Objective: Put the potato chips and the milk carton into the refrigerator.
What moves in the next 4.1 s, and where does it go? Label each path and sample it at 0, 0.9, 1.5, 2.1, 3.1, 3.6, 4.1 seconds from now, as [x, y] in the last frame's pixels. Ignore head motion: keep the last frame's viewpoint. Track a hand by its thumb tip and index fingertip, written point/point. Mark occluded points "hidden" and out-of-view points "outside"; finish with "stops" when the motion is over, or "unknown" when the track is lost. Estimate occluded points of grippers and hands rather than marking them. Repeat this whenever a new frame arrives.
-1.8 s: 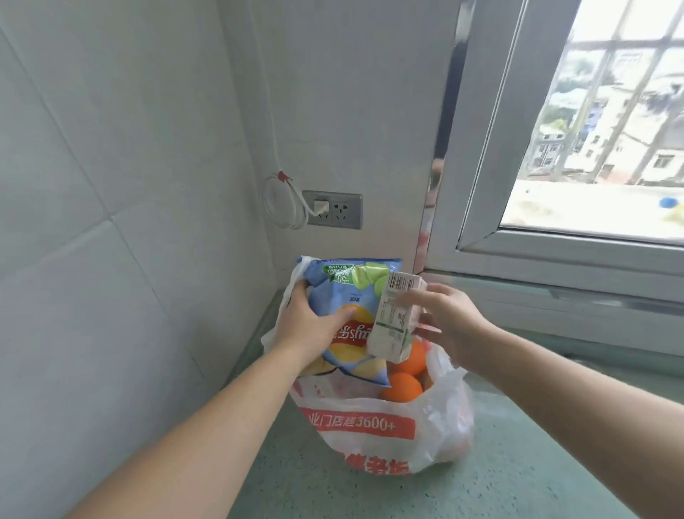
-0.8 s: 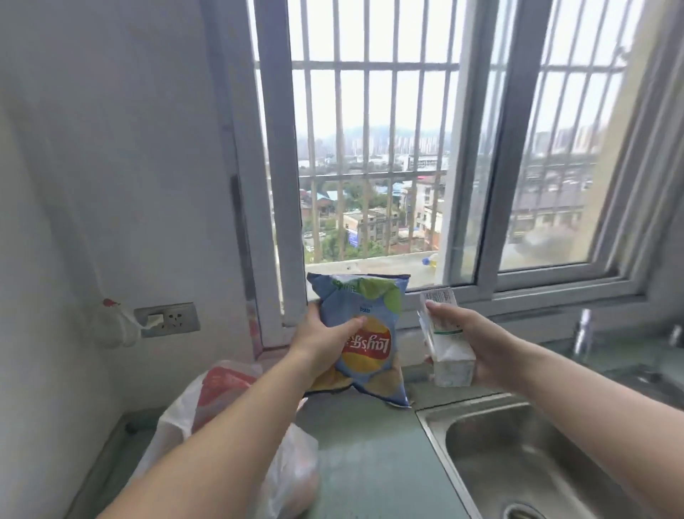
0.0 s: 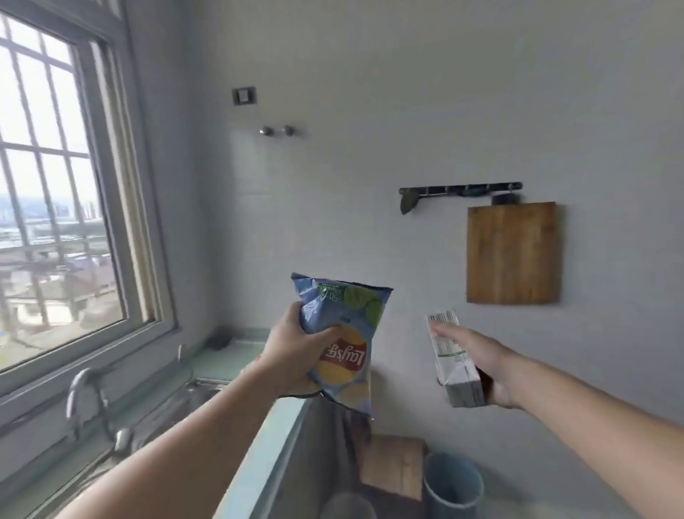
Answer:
blue Lay's potato chip bag: [341, 341] outside outside outside outside outside outside
small white milk carton: [455, 361] outside outside outside outside outside outside
left hand: [343, 327]/[324, 312] outside outside outside outside outside outside
right hand: [427, 325]/[432, 354] outside outside outside outside outside outside

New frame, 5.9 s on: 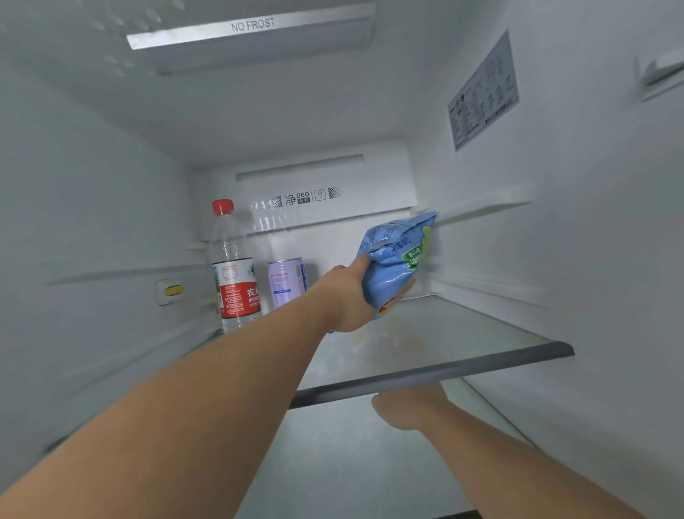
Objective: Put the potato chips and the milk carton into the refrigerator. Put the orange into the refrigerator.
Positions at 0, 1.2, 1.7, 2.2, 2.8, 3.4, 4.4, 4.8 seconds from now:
blue Lay's potato chip bag: [391, 262] [372, 285] [372, 285] hidden hidden hidden hidden hidden

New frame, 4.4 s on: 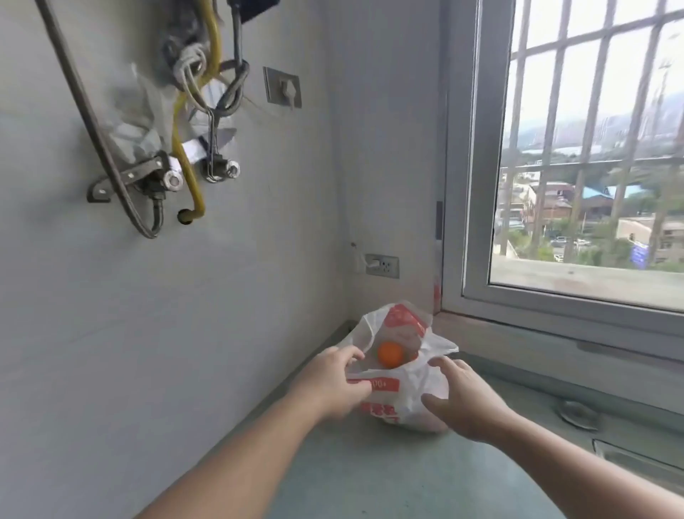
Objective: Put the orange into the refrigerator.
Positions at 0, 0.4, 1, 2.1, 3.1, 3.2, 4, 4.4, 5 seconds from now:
large orange: [391, 353] [391, 353] [390, 350] [391, 351] [559, 289] [610, 320] hidden hidden hidden
large orange: hidden [409, 347] [407, 354] [403, 348] outside outside hidden hidden hidden
left hand: [371, 382]/[367, 357] [383, 356]/[389, 345] [383, 357]/[394, 342] [389, 360]/[395, 347] [578, 315]/[570, 264] [631, 353]/[629, 290] unknown
right hand: [421, 390]/[425, 354] [423, 357]/[424, 341] [408, 355]/[406, 353] [397, 358]/[403, 341] [667, 340]/outside outside unknown

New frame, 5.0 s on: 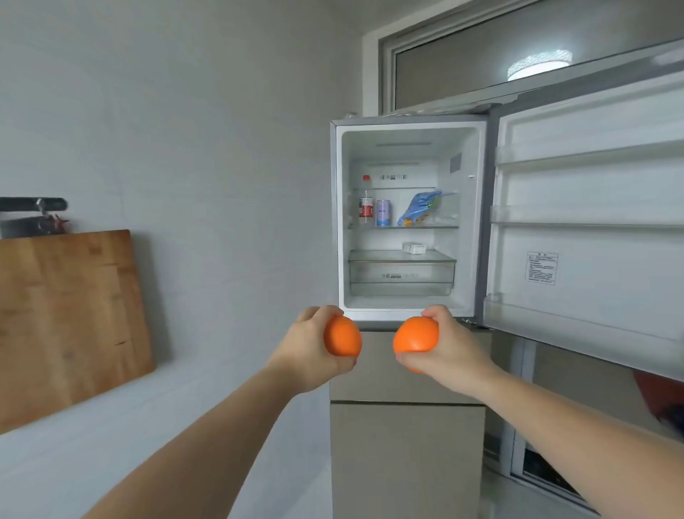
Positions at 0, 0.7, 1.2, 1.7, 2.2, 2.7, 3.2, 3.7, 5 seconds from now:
large orange: [342, 337] [380, 278] [372, 257] [375, 247] [372, 245] [366, 247] stops
large orange: [416, 338] [419, 277] [406, 259] [395, 247] [386, 245] stops
left hand: [354, 357]/[343, 308] [389, 286]/[380, 265] [379, 263]/[370, 249] [381, 251]/[371, 240] [374, 249]/[370, 240] [368, 246]/[367, 244] [370, 241]/[368, 243] [377, 251]/[371, 244] [527, 297]/[530, 271]
right hand: [397, 355]/[419, 314] [409, 283]/[419, 264] [397, 265]/[411, 249] [388, 251]/[401, 240] [380, 248]/[386, 241] [372, 244]/[379, 245] [374, 246]/[376, 245] [385, 250]/[391, 242] [553, 290]/[566, 272]

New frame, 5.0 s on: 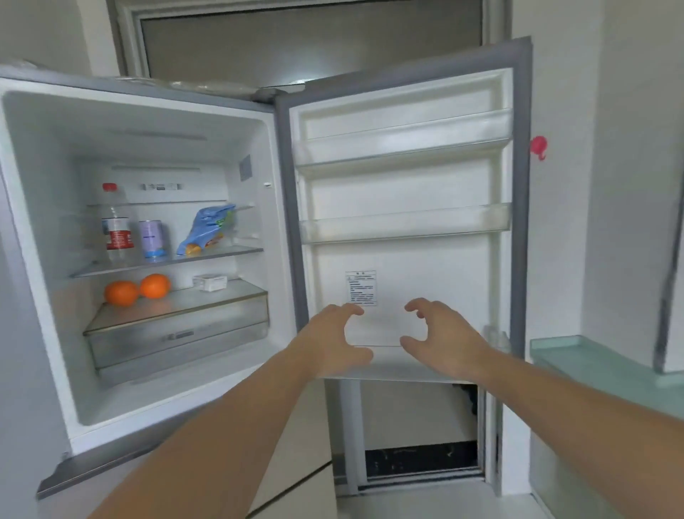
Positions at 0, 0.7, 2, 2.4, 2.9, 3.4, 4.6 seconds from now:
left hand: [372, 351]/[365, 309] outside unknown
right hand: [400, 334]/[404, 303] outside unknown

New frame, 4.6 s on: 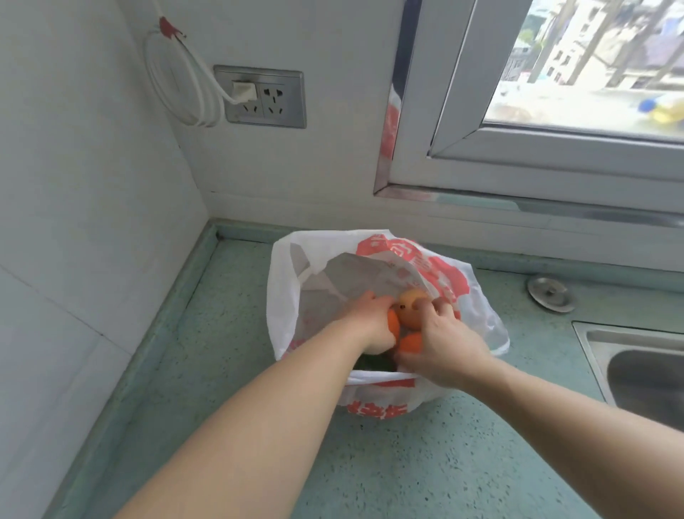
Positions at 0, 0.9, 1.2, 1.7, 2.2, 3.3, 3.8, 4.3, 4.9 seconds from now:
small orange: [391, 322] [374, 319] [372, 303] [393, 272] outside hidden hidden hidden hidden
orange: [410, 346] [402, 374] [404, 327] [492, 288] outside hidden hidden hidden hidden
left hand: [397, 333]/[398, 307] [384, 348]/[378, 303] [387, 333]/[379, 282] [430, 315]/[411, 239] outside unknown
right hand: [395, 351]/[413, 305] [390, 383]/[394, 369] [389, 361]/[393, 303] [460, 329]/[469, 247] outside unknown

